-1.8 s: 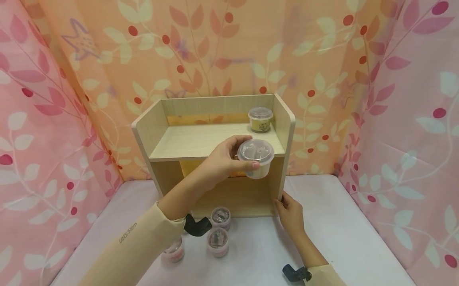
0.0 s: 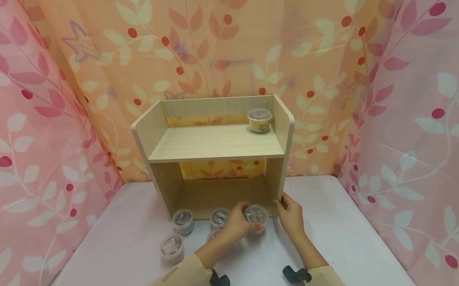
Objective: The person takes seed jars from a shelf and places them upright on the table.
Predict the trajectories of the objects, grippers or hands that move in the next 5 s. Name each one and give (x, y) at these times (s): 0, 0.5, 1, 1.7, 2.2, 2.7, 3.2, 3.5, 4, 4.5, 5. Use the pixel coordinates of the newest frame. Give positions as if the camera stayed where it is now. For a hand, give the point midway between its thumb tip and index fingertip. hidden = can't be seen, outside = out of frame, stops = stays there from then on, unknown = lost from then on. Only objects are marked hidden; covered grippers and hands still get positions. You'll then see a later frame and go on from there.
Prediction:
yellow-labeled seed jar with clear lid: (260, 121) (260, 121) (260, 121) (260, 121) (260, 121) (260, 121) (260, 121) (259, 121) (260, 120) (256, 121) (246, 119)
left hand: (256, 217) (258, 218) (258, 219) (263, 208) (269, 182) (257, 131) (251, 115) (255, 115) (258, 116) (255, 113) (246, 114)

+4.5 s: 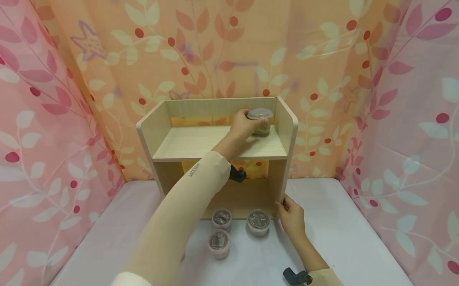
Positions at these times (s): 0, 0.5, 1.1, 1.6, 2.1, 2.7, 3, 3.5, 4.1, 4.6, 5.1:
yellow-labeled seed jar with clear lid: (260, 122) (251, 120) (247, 147) (248, 180) (248, 205) (257, 236) (259, 245) (259, 248) stops
left hand: (258, 114) (250, 115) (244, 143) (244, 178) (244, 204) (254, 235) (256, 243) (256, 247) stops

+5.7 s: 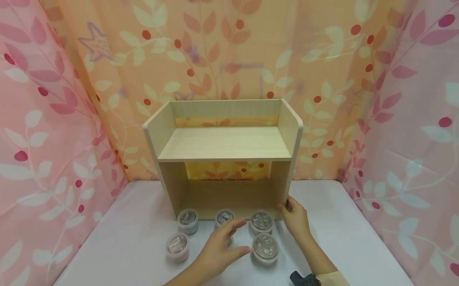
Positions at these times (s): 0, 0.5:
left hand: (247, 236) (194, 226)

